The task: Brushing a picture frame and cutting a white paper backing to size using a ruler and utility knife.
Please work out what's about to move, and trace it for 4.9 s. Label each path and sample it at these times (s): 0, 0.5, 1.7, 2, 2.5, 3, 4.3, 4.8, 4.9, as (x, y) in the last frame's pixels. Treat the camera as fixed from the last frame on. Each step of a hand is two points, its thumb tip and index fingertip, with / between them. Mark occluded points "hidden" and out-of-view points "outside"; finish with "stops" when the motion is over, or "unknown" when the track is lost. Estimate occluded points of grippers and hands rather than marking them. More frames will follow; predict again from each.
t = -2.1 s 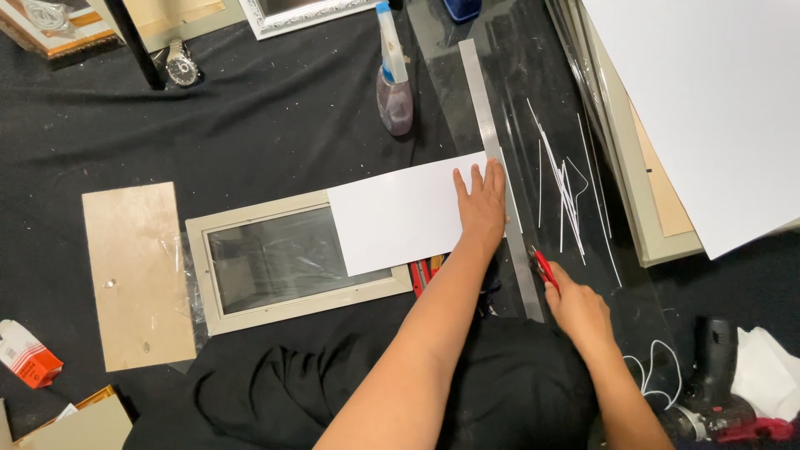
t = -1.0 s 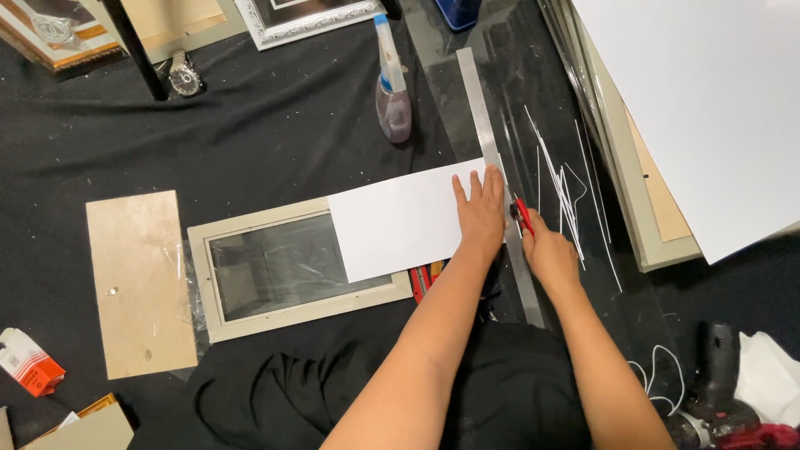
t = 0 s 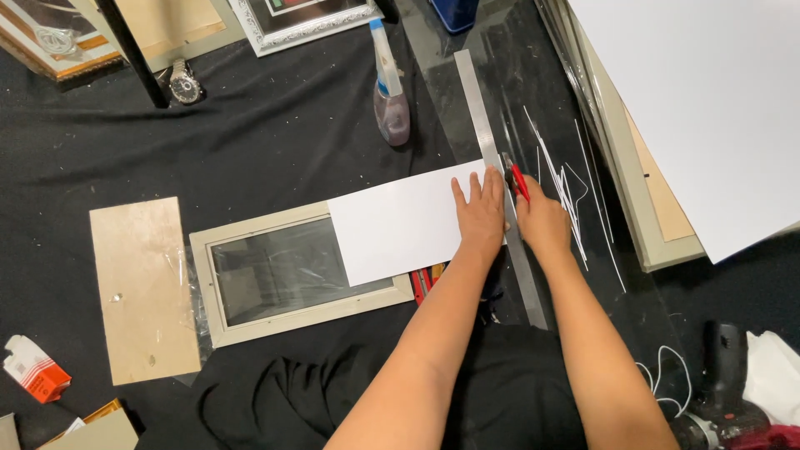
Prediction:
red utility knife: (519, 181) (516, 188) (571, 233) (551, 211) (546, 202) (514, 176) (516, 175) (530, 177) (538, 171)
right hand: (521, 198)/(523, 181) (517, 204)/(519, 185) (557, 247)/(575, 227) (523, 233)/(553, 206) (538, 210)/(546, 198) (517, 193)/(519, 178) (517, 192)/(519, 175) (528, 196)/(532, 180) (535, 191)/(540, 173)

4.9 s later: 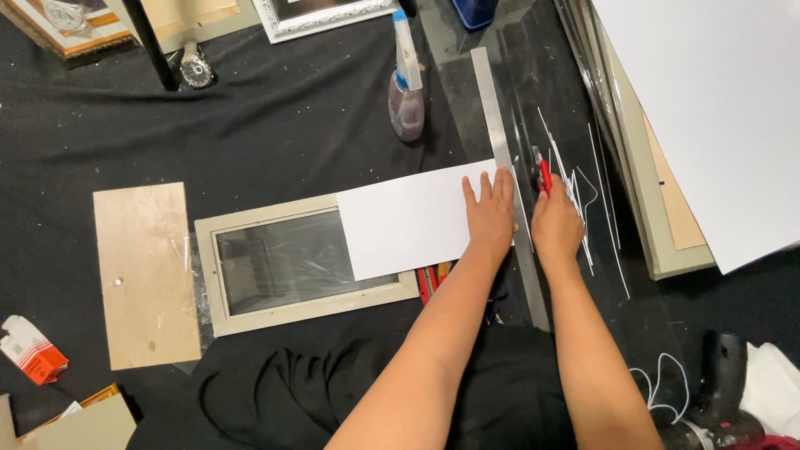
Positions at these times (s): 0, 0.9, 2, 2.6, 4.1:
white paper backing sheet: (428, 217) (428, 217) (437, 234) (498, 260) (332, 275)
long metal ruler: (510, 189) (510, 189) (532, 221) (533, 229) (533, 229)
red utility knife: (545, 175) (582, 243) stops
left hand: (514, 228)/(507, 173) (511, 235)/(503, 173) (476, 268)/(476, 270) (501, 316)/(479, 308) (245, 354)/(227, 338)
right hand: (544, 195)/(549, 177) (527, 259)/(542, 249) (544, 267)/(554, 266) (575, 275)/(575, 255) (389, 279)/(409, 261)

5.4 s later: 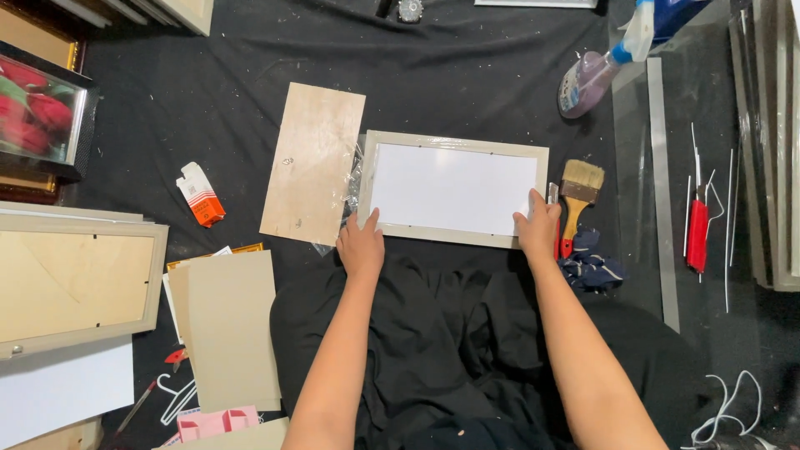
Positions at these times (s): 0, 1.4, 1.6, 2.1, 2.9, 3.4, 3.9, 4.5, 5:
white paper backing sheet: (452, 190) (452, 190) (454, 190) (493, 196) (533, 231) (585, 164) (577, 155) (571, 157) (570, 155)
long metal ruler: (662, 193) (662, 193) (662, 193) (662, 193) (662, 193) (662, 193) (662, 169) (663, 160) (685, 151)
left hand: (380, 231)/(376, 211) (382, 231)/(375, 210) (383, 232)/(376, 211) (457, 233)/(461, 244) (513, 196)/(509, 179) (591, 125)/(593, 126) (628, 169)/(642, 152) (633, 187)/(643, 151) (640, 184)/(647, 142)
right hand: (517, 213)/(533, 193) (519, 222)/(533, 217) (524, 212)/(537, 210) (564, 219)/(565, 207) (596, 218)/(592, 213) (641, 225)/(646, 228) (653, 222)/(665, 228) (658, 223)/(670, 221) (665, 205)/(682, 203)

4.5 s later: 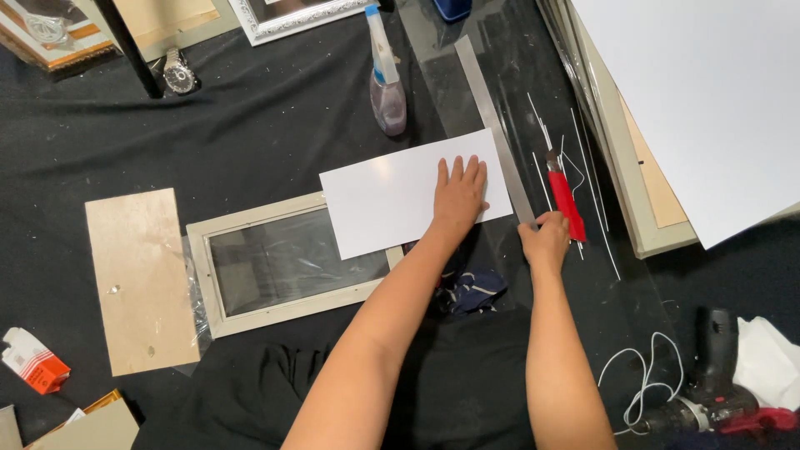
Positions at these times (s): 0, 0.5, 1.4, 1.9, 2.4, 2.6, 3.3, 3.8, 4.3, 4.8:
left hand: (485, 206)/(483, 166) (492, 199)/(484, 155) (489, 189)/(487, 140) stops
right hand: (528, 226)/(538, 220) (520, 216)/(536, 207) (504, 227)/(517, 217) stops

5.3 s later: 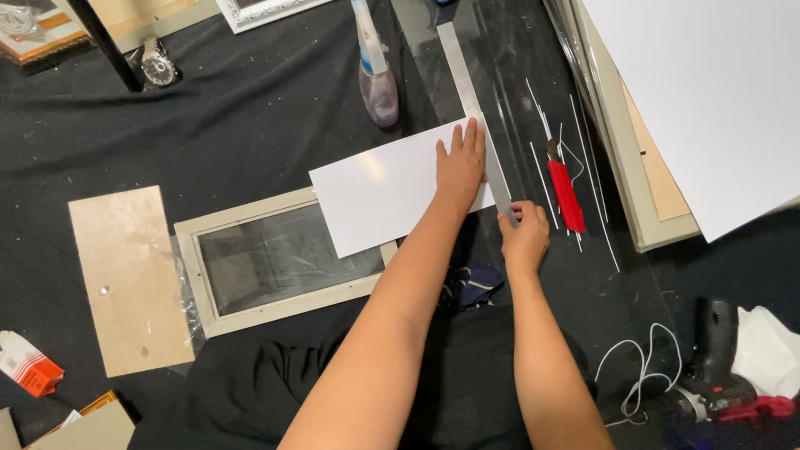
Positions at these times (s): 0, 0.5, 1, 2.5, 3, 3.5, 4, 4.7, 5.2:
red utility knife: (565, 191) (558, 184) (520, 148) (507, 188) (522, 226) (510, 149) (494, 136) (508, 185) (528, 233)
right hand: (500, 218)/(512, 210) (538, 198)/(569, 185) (517, 168)/(524, 159) (514, 208)/(514, 183) (529, 249)/(528, 224) (511, 167)/(512, 143) (500, 155)/(498, 132) (514, 205)/(512, 181) (535, 254)/(534, 231)

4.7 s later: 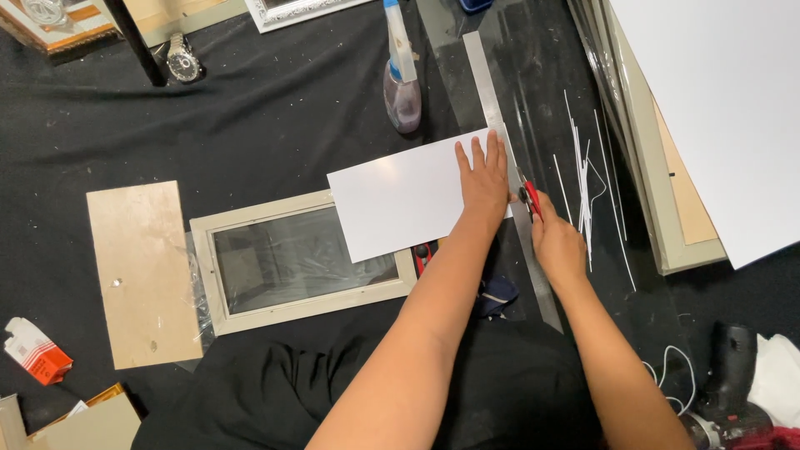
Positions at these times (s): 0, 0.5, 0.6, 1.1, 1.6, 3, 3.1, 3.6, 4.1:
red utility knife: (531, 199) (550, 248) (557, 237) (519, 145) (529, 189) (540, 173) (534, 155) (523, 156) (535, 205)
right hand: (537, 219)/(535, 194) (557, 270)/(555, 246) (559, 256)/(558, 231) (523, 165)/(522, 141) (534, 209)/(534, 184) (541, 192)/(544, 168) (534, 174)/(538, 150) (526, 177)/(525, 152) (539, 225)/(538, 200)

